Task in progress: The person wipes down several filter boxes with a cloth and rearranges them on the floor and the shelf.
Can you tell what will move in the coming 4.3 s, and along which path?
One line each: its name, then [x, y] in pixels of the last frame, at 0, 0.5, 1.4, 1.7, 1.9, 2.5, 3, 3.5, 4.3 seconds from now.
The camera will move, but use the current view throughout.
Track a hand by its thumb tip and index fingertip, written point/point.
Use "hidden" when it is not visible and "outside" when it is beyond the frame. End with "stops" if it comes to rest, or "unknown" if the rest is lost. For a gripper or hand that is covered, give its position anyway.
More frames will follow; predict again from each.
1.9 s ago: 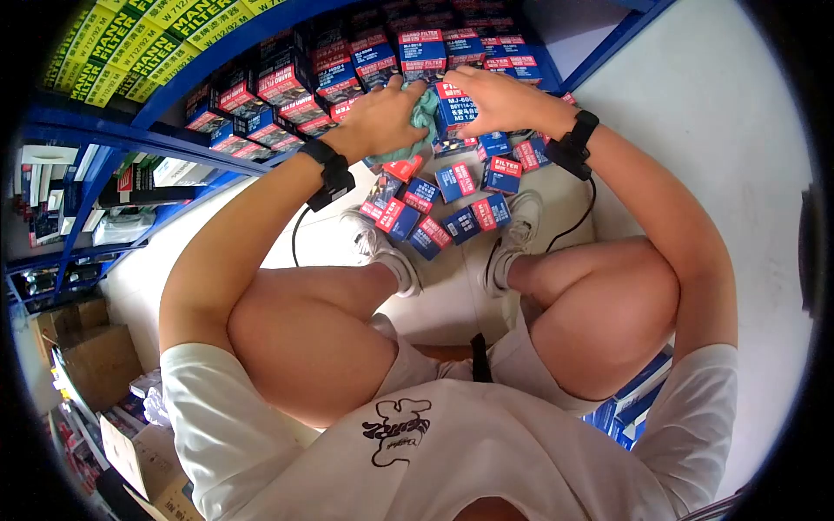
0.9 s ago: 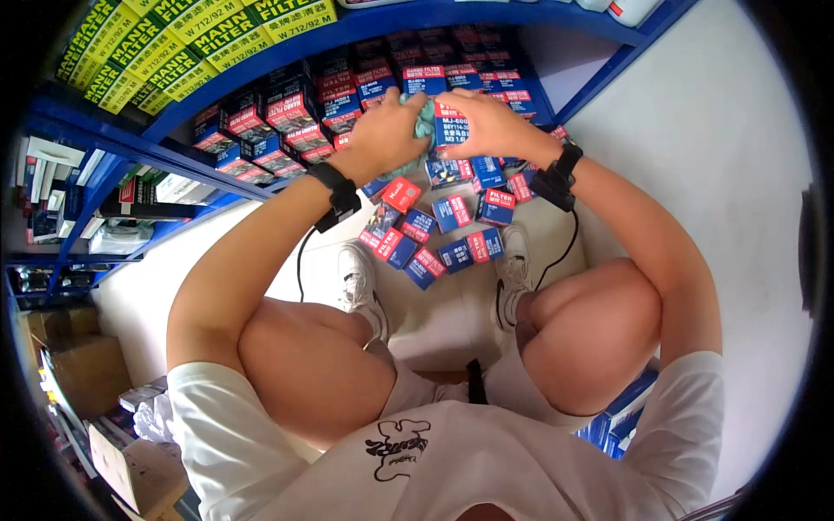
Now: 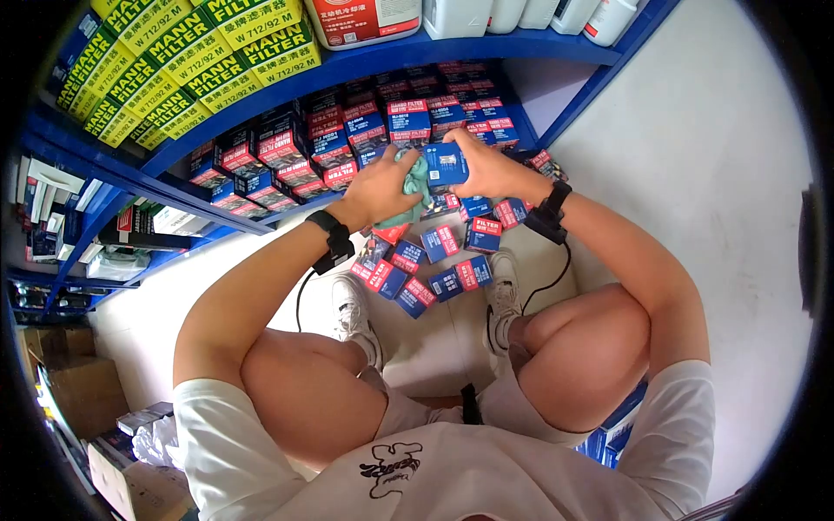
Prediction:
teal cleaning cloth: [414, 182] [420, 174] [422, 167] [436, 159] [433, 157] [421, 155] [427, 160] [423, 155] [438, 176]
blue and red filter box: [446, 165] [445, 170] [451, 156] [453, 160] [451, 163] [455, 146] [453, 160] [457, 150] [458, 164]
left hand: [415, 194]/[415, 152] [416, 178]/[414, 138] [420, 181]/[417, 138] [433, 175]/[429, 132] [427, 172]/[422, 132] [417, 172]/[410, 130] [423, 176]/[418, 133] [420, 174]/[415, 133] [436, 186]/[433, 145]
right hand: [450, 188]/[444, 142] [444, 196]/[432, 144] [453, 177]/[449, 129] [450, 184]/[439, 134] [446, 187]/[437, 138] [456, 169]/[461, 119] [455, 185]/[441, 137] [453, 172]/[462, 126] [459, 192]/[448, 140]

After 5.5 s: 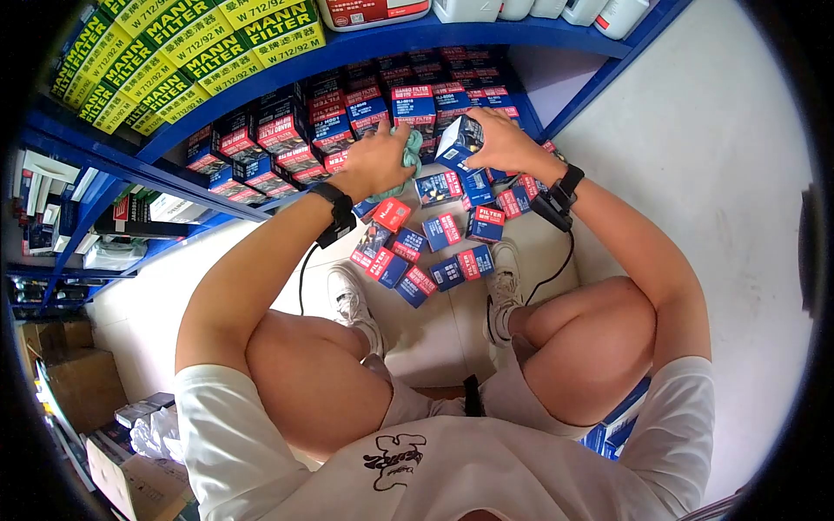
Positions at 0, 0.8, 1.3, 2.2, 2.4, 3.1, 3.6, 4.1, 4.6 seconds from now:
teal cleaning cloth: [410, 156] [442, 145] [443, 144] [466, 143] [472, 140] [458, 168] [447, 177] stops
blue and red filter box: [459, 143] [460, 149] [462, 151] [491, 163] [507, 163] [561, 135] [550, 126] [549, 118] [545, 104]
left hand: [408, 166]/[402, 124] [436, 161]/[430, 120] [437, 160]/[432, 118] [464, 156]/[460, 117] [468, 153]/[467, 115] [458, 175]/[460, 135] [449, 182]/[447, 145] [448, 184]/[447, 149] [443, 187]/[443, 151]
right hand: [472, 158]/[465, 110] [455, 173]/[443, 119] [459, 182]/[448, 124] [499, 181]/[485, 135] [522, 181]/[516, 147] [560, 146]/[575, 131] [548, 134]/[568, 125] [551, 142]/[557, 135] [554, 133]/[552, 122]

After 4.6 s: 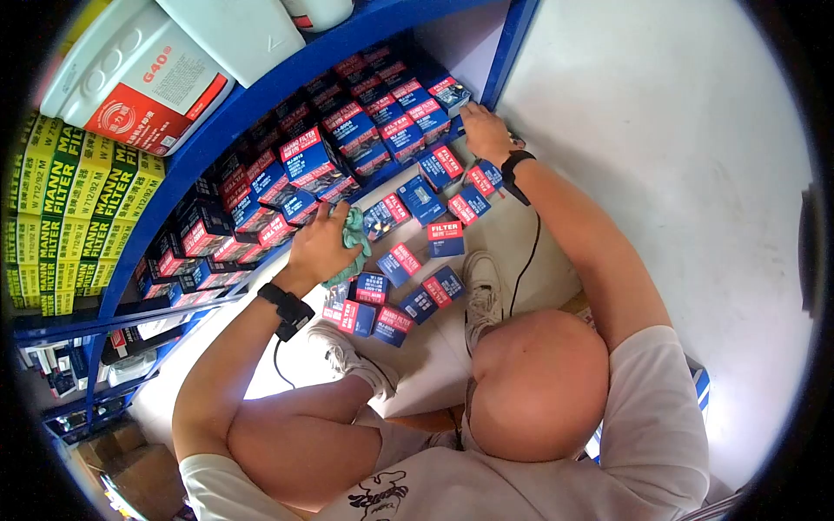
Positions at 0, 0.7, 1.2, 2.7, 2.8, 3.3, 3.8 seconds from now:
teal cleaning cloth: [354, 238] [359, 240] [361, 241] [361, 237] [356, 235] [334, 236] [317, 235]
left hand: [355, 246]/[343, 205] [359, 250]/[348, 208] [361, 249]/[351, 209] [359, 247]/[348, 206] [355, 246]/[343, 206] [332, 245]/[319, 205] [314, 248]/[299, 209]
right hand: [471, 125]/[464, 112] [472, 128]/[459, 100] [474, 138]/[465, 108] [474, 161]/[470, 156] [470, 169]/[465, 164] [412, 217]/[409, 212] [367, 289]/[348, 286]

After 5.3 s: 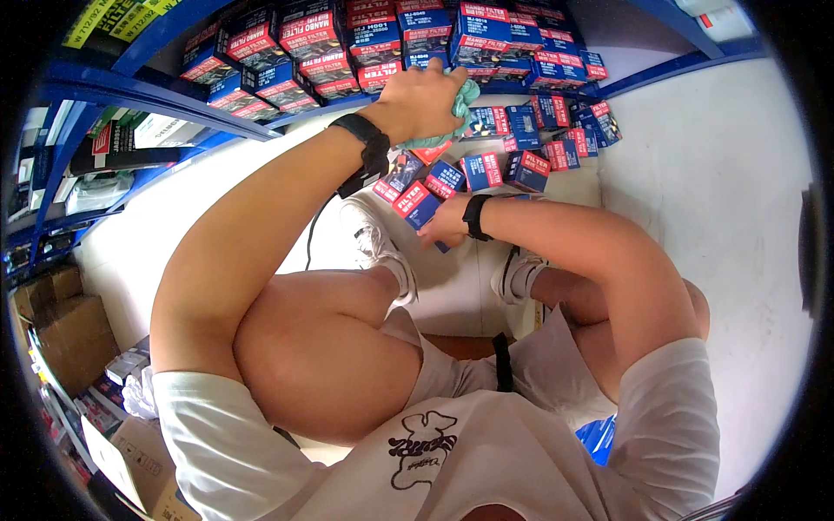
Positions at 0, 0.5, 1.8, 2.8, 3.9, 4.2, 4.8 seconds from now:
teal cleaning cloth: [463, 104] [462, 103] [455, 110] [452, 114] [458, 112] [470, 112] [515, 111]
blue and red filter box: [443, 237] [444, 235] [457, 179] [474, 158] [488, 156] [525, 141] [528, 99]
left hand: [455, 118]/[456, 73] [452, 116]/[451, 75] [449, 121]/[446, 80] [443, 123]/[444, 81] [450, 120]/[453, 78] [462, 122]/[467, 81] [503, 123]/[515, 72]
right hand: [451, 236]/[426, 246] [452, 244]/[431, 246] [496, 197]/[482, 203] [487, 172]/[462, 141] [505, 165]/[478, 131] [540, 161]/[519, 120] [522, 136]/[524, 72]

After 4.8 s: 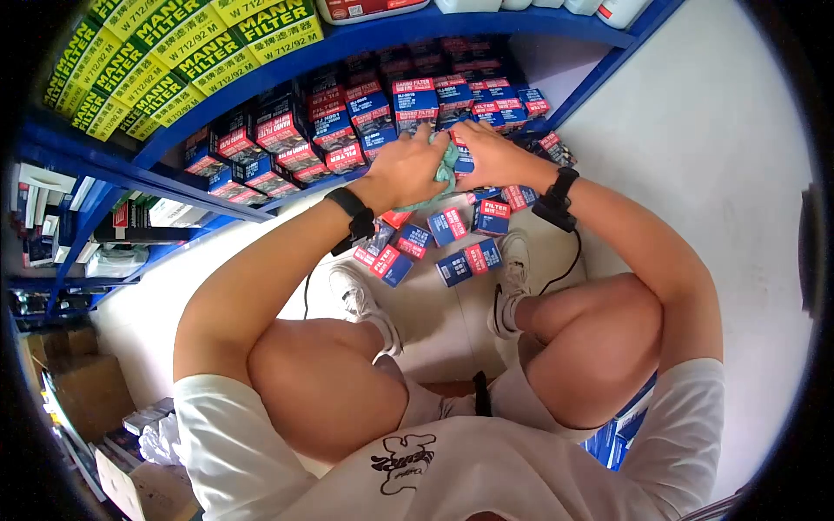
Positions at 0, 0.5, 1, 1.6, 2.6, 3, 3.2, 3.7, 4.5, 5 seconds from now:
teal cleaning cloth: [447, 168] [448, 161] [449, 153] [437, 151] [450, 145] [439, 134] [456, 144] [433, 139] [442, 135] [433, 150]
blue and red filter box: [461, 155] [462, 150] [462, 147] [460, 151] [466, 136] [460, 145] [469, 136] [463, 133] [464, 144] [460, 146]
left hand: [439, 181]/[440, 136] [441, 172]/[439, 128] [444, 165]/[442, 124] [435, 163]/[430, 120] [446, 160]/[443, 115] [433, 150]/[428, 108] [447, 164]/[447, 120] [421, 159]/[424, 114] [437, 153]/[432, 111] [431, 160]/[423, 116]
right hand: [460, 188]/[452, 132] [459, 181]/[449, 126] [461, 176]/[454, 122] [460, 184]/[450, 125] [464, 165]/[458, 107] [457, 172]/[447, 113] [463, 162]/[457, 105] [464, 160]/[468, 103] [462, 175]/[455, 116] [462, 172]/[449, 116]

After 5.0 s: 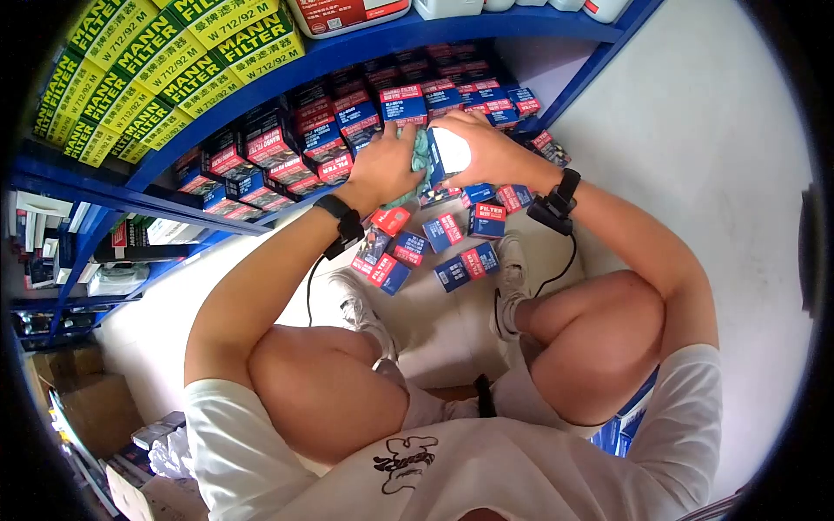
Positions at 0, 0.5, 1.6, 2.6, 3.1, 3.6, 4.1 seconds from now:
teal cleaning cloth: [421, 159] [417, 164] [414, 185] [412, 166] [425, 161] [412, 165] [412, 169]
blue and red filter box: [447, 154] [453, 135] [450, 134] [443, 171] [453, 159] stops
right hand: [450, 180]/[434, 123] [457, 156]/[457, 105] [448, 149]/[454, 102] [447, 201]/[442, 143] [457, 183]/[445, 127] [457, 183]/[441, 127] [471, 173]/[453, 119]

